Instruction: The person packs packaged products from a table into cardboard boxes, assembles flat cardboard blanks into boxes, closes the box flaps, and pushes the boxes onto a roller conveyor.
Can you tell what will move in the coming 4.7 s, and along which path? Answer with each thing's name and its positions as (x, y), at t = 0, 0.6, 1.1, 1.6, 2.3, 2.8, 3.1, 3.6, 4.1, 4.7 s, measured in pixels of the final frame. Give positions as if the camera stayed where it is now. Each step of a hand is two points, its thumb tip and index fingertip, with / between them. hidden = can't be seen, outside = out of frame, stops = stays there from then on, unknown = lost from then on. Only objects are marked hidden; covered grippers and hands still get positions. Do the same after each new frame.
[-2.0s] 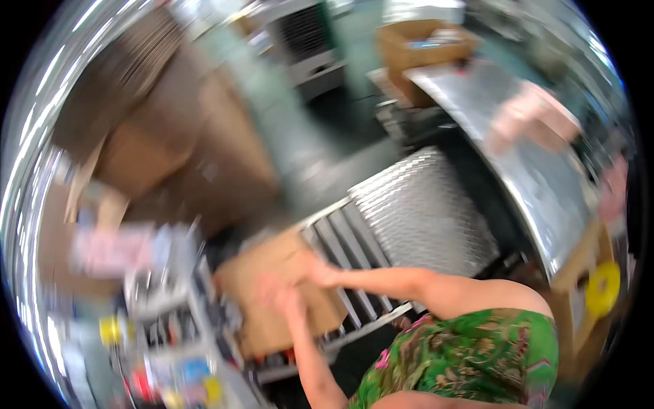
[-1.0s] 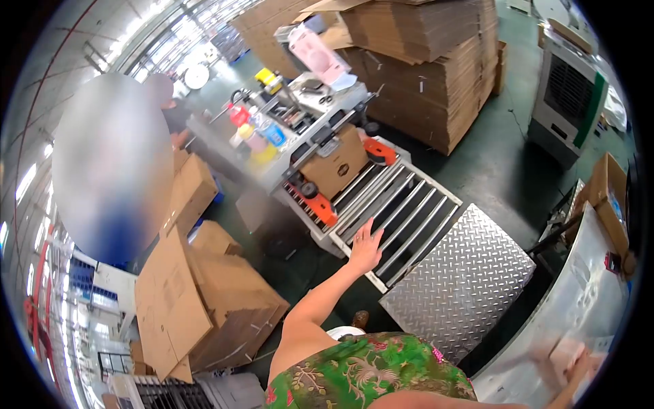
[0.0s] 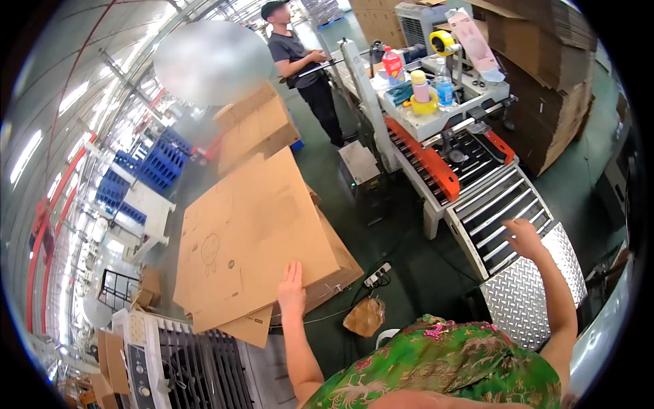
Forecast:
brown cardboard box with rabbit print: (255, 240) (564, 228) (617, 245) (606, 262) (599, 222) (562, 210) (559, 213) (568, 225) (580, 260) (602, 216)
left hand: (299, 285)/(298, 263) (464, 203)/(511, 156) (582, 183)/(584, 170) (595, 192)/(588, 184) (583, 180)/(583, 174) (577, 234)/(563, 234) (575, 227)/(570, 217) (575, 220)/(580, 217) (533, 241)/(523, 249) (581, 267)/(584, 260)
right hand: (510, 241)/(507, 225) (524, 202)/(533, 190) unknown

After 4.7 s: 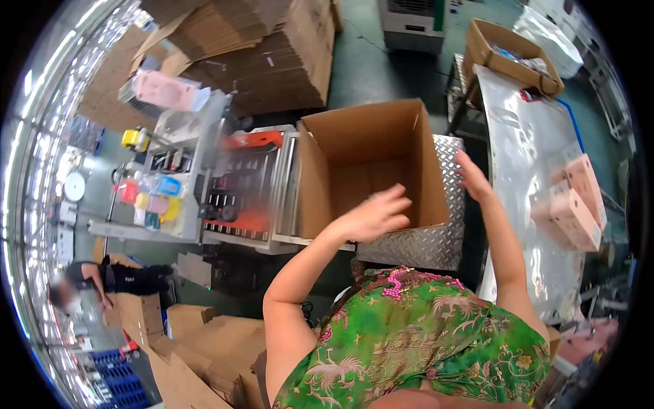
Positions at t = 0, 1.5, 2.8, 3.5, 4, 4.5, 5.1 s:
brown cardboard box with rabbit print: (370, 174) (379, 178) (386, 204) (422, 188) (417, 182) stops
pink tissue pack: (581, 225) (581, 225) (581, 225) (579, 216) (554, 195) (543, 159) (528, 180)
pink tissue pack: (590, 191) (590, 191) (590, 191) (590, 191) (592, 194) (563, 200) (536, 209)
left hand: (403, 223)/(405, 201) (370, 242)/(374, 223) (364, 263)/(366, 258) (474, 219)/(478, 212) (537, 213)/(553, 197) (532, 180)/(535, 149) (526, 187)/(522, 164)
right hand: (458, 155)/(455, 153) (427, 179)/(431, 169) (434, 249)/(447, 243) (559, 211)/(563, 198) (584, 190)/(598, 182) (566, 209)/(567, 192) (538, 213)/(545, 204)

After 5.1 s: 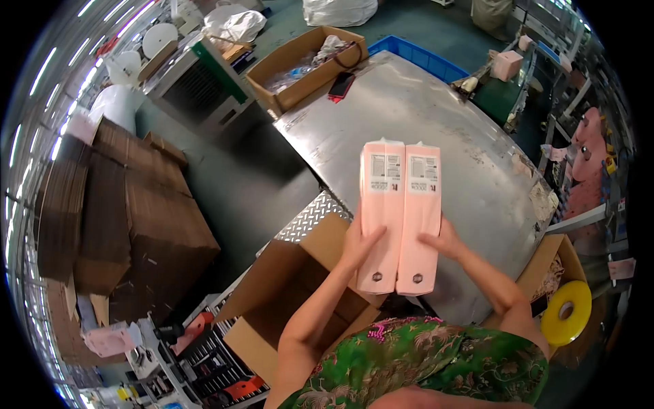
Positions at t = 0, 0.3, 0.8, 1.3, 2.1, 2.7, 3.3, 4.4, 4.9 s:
pink tissue pack: (381, 217) (291, 314) (294, 334) (295, 305) stops
pink tissue pack: (420, 218) (351, 293) (309, 318) (316, 313) (312, 291) stops
pink tissue pack: (506, 65) (506, 65) (506, 65) (506, 65) (485, 113) (439, 204) (424, 194) (414, 231) (342, 277)
pink tissue pack: (524, 43) (524, 43) (524, 43) (524, 43) (524, 43) (524, 43) (487, 97) (447, 221) (373, 285)
left hand: (383, 229)/(365, 204) (315, 340)/(310, 328) (284, 342)/(267, 338) (304, 357)/(285, 349) (325, 282)/(310, 269) (319, 316)/(306, 310) (421, 241)/(428, 205) (413, 244)/(387, 215) (362, 297)/(343, 272)
right hand: (419, 236)/(424, 206) (344, 331)/(337, 298) (309, 315)/(322, 316) (337, 345)/(347, 339) (444, 120)/(440, 111) (416, 236)/(396, 215) (449, 122)/(452, 106) (457, 216)/(460, 199) (397, 284)/(398, 244)

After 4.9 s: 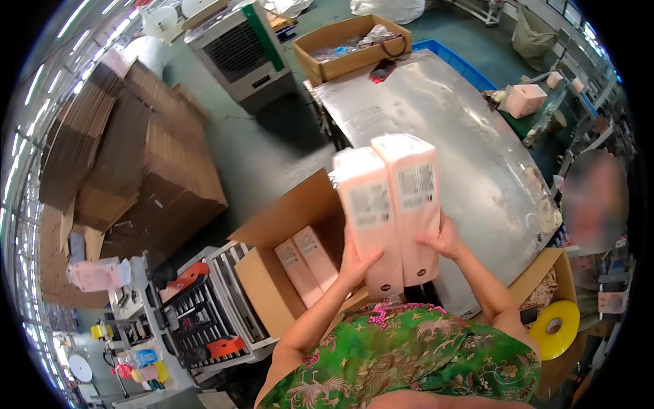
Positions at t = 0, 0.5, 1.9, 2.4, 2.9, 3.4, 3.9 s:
pink tissue pack: (370, 220) (303, 257) (347, 230) stops
pink tissue pack: (414, 208) (311, 255) (387, 216) stops
pink tissue pack: (525, 99) (525, 99) (508, 112) (530, 111) (506, 127) (431, 166) (301, 233)
pink tissue pack: (555, 79) (555, 79) (555, 79) (555, 79) (523, 107) (460, 169) (357, 204)
left hand: (378, 252)/(364, 227) (327, 281)/(324, 272) (369, 277)/(364, 264) (435, 196)/(433, 169) (436, 198)/(442, 169) (414, 173)/(410, 174) (355, 269)/(342, 243)
right hand: (418, 239)/(422, 204) (347, 275)/(350, 249) (480, 129)/(479, 112) (439, 167)/(428, 151) (474, 120)/(482, 120) (452, 190)/(448, 194) (388, 259)/(382, 237)

